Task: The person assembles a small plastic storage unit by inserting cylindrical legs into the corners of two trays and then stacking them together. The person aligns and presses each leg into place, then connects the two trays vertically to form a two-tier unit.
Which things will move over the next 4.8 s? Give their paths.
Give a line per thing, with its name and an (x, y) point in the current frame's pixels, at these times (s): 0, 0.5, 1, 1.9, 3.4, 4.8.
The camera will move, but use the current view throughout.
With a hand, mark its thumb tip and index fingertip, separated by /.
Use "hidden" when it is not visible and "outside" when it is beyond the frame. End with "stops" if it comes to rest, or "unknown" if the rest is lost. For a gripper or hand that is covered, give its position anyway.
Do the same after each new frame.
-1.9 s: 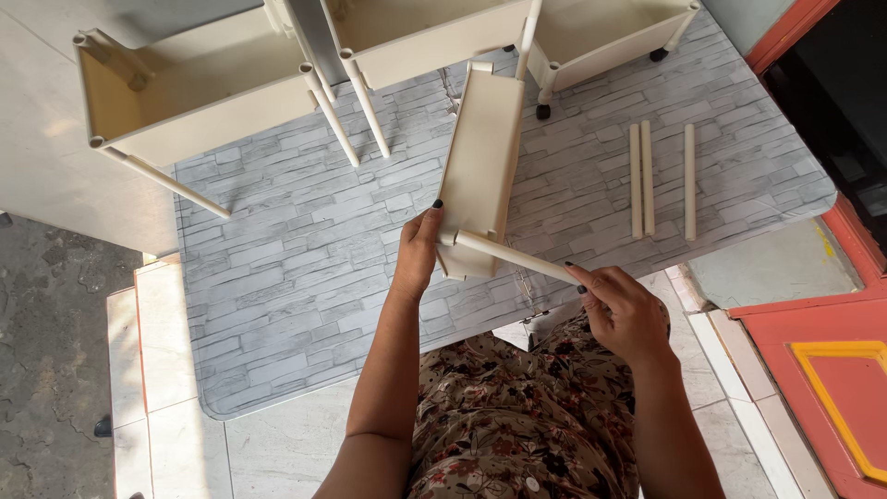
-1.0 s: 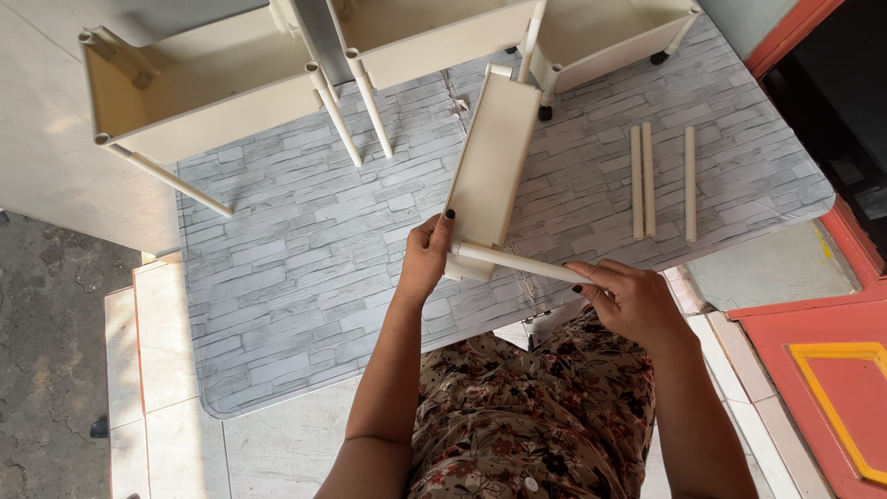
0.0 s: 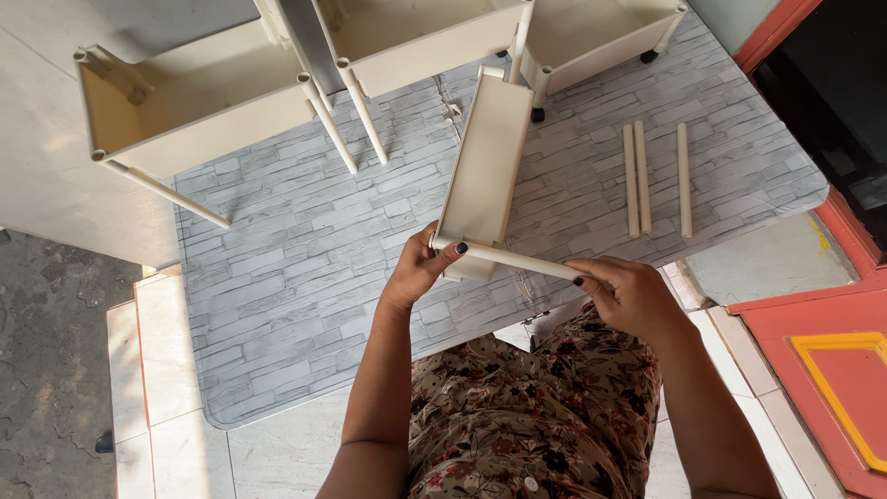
cream plastic tray: (485, 169) (485, 167) (486, 165) (489, 163) (510, 147) (517, 160)
cream plastic leg tube: (529, 263) (523, 259) (516, 264) (526, 259) (547, 263) (583, 254)
left hand: (464, 247)/(463, 230) (433, 213)/(452, 236) (428, 217)/(442, 251) (442, 219)/(457, 248) (461, 223)/(478, 232) (503, 264)/(474, 218)
right hand: (578, 283)/(568, 264) (569, 274)/(554, 255) (559, 291)/(544, 265) (559, 277)/(548, 260) (575, 256)/(562, 232) (547, 258)/(550, 225)

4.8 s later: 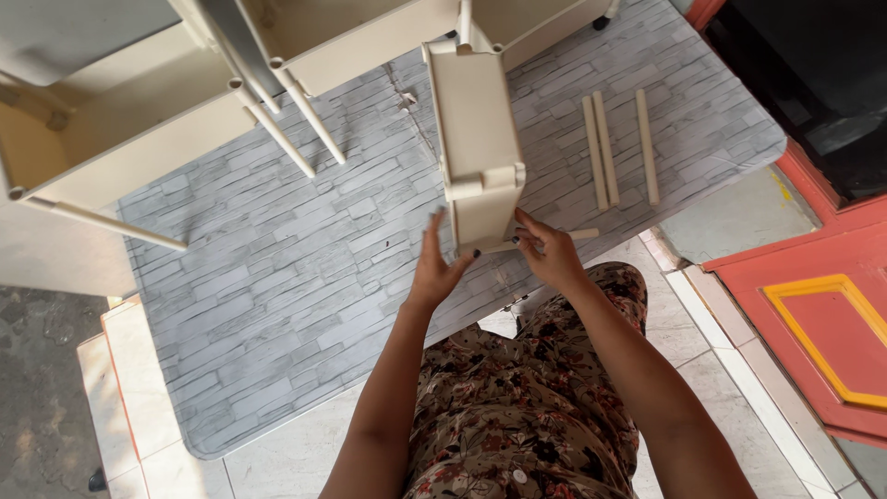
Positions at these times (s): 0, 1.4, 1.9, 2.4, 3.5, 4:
cream plastic tray: (475, 146) (481, 150) (484, 147) (484, 162) stops
cream plastic leg tube: (552, 238) (559, 268) stops
cream plastic leg tube: (606, 147) (610, 157) (611, 149) (574, 222) (568, 246) (536, 263)
left hand: (474, 256)/(439, 212) (510, 199)/(507, 178) (524, 207)/(509, 166) (496, 207)/(480, 173) (439, 260)/(443, 271) (525, 266)/(484, 221)
right hand: (519, 243)/(518, 209) (611, 204)/(616, 197) (646, 214)/(648, 197) (630, 242)/(626, 220) (558, 245)/(554, 218) (529, 265)/(526, 239)

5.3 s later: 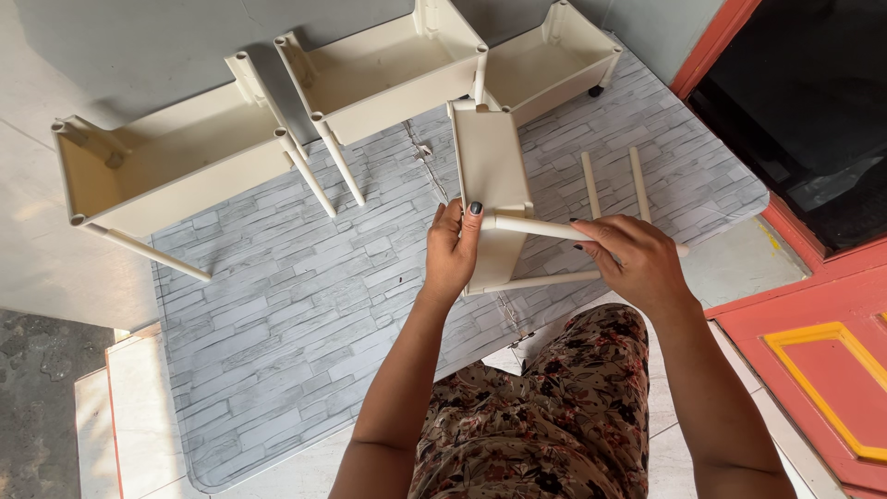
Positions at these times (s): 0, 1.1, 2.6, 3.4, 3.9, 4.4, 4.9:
cream plastic tray: (491, 187) (485, 194) (485, 190) (488, 188) (489, 196) (481, 205) (480, 196)
cream plastic leg tube: (585, 234) (563, 241) (572, 241) (575, 237) (571, 248) (558, 286) (542, 290)
left hand: (478, 205)/(484, 217) (458, 209)/(475, 234) (465, 210)/(468, 236) (464, 209)/(472, 231) (465, 222)/(479, 229) (467, 272)/(473, 248) (464, 288)/(460, 282)
right hand: (579, 244)/(576, 224) (567, 253)/(549, 234) (566, 252)/(557, 232) (565, 252)/(546, 231) (562, 258)/(542, 233) (547, 292)/(536, 276) (529, 297)/(520, 286)

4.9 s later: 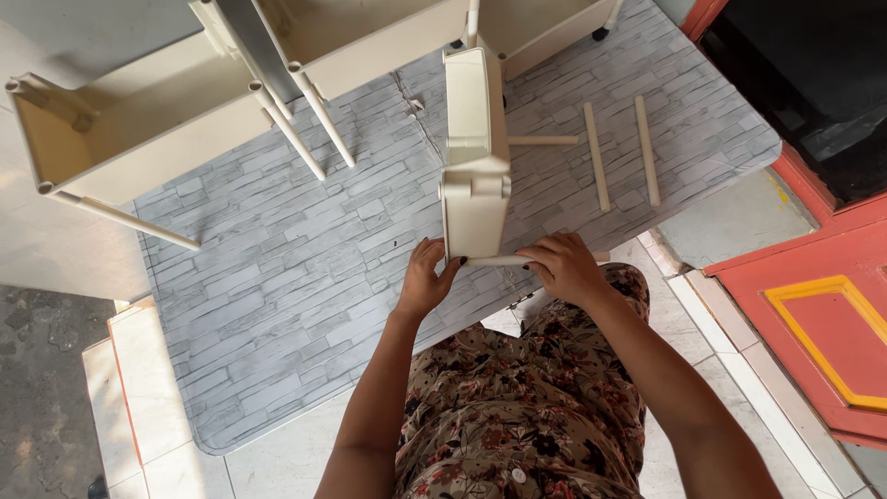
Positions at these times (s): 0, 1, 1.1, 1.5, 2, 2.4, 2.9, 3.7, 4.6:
cream plastic tray: (475, 159) (470, 154) (470, 154) (472, 139) (468, 141) (469, 141) (468, 152) stops
cream plastic leg tube: (596, 157) (596, 157) (596, 157) (599, 152) (596, 155) (564, 160) (518, 220) (499, 226) (492, 220)
left hand: (460, 258)/(457, 253) (475, 260)/(431, 212) (476, 252)/(431, 200) (524, 215)/(515, 183) (512, 224)/(508, 199) (522, 227)/(504, 178) (490, 215)/(483, 183) (409, 192)/(433, 200) (389, 198)/(411, 205)
right hand: (529, 265)/(520, 254) (526, 259)/(522, 242) (540, 240)/(536, 229) (602, 203)/(611, 193) (598, 203)/(607, 198) (575, 232)/(571, 219) (564, 246)/(558, 231) (583, 237)/(556, 237) (546, 241)/(544, 225)

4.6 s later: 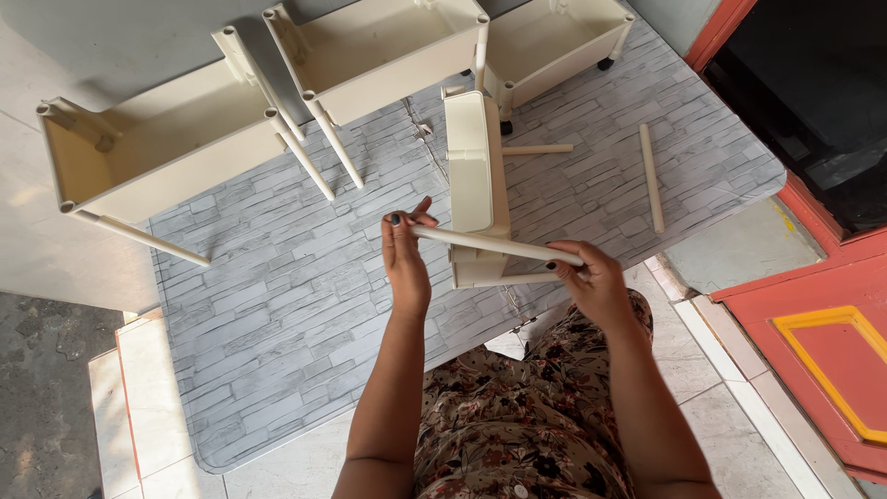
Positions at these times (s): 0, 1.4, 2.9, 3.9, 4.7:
cream plastic leg tube: (495, 244) (541, 258) stops
left hand: (396, 219)/(417, 226) (430, 231)/(471, 232) (444, 229)/(462, 230) stops
right hand: (549, 263)/(547, 247) (582, 272)/(574, 257) (567, 259)/(549, 244) (555, 259)/(537, 246) (558, 266)/(545, 259)

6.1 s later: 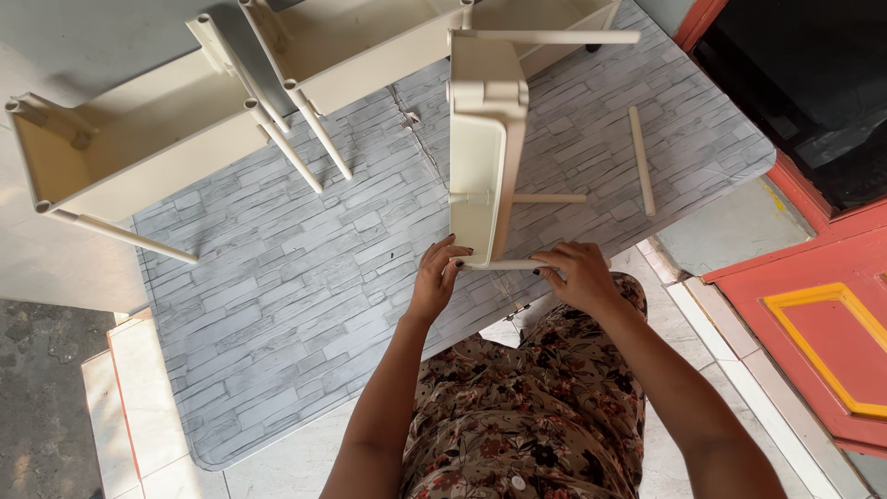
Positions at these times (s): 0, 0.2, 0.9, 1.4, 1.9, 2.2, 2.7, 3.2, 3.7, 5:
cream plastic leg tube: (642, 161) (642, 161) (642, 161) (642, 161) (643, 157) (642, 163) (622, 169) (528, 239) (520, 253) (514, 246)
left hand: (461, 256)/(467, 254) (462, 261)/(466, 256) (458, 260)/(454, 240) (498, 233)/(485, 210) (525, 214)/(521, 204) (527, 220)/(522, 211) (525, 225)/(526, 213) (508, 239)/(475, 192) (493, 245)/(465, 204) (447, 243)/(436, 218)
right hand: (541, 272)/(535, 259) (535, 269)/(530, 257) (530, 260)/(523, 248) (572, 233)/(569, 221) (635, 214)/(639, 199) (640, 215)/(641, 200) (594, 248)/(591, 233) (566, 276)/(555, 257) (572, 267)/(564, 250) (599, 248)/(592, 235)

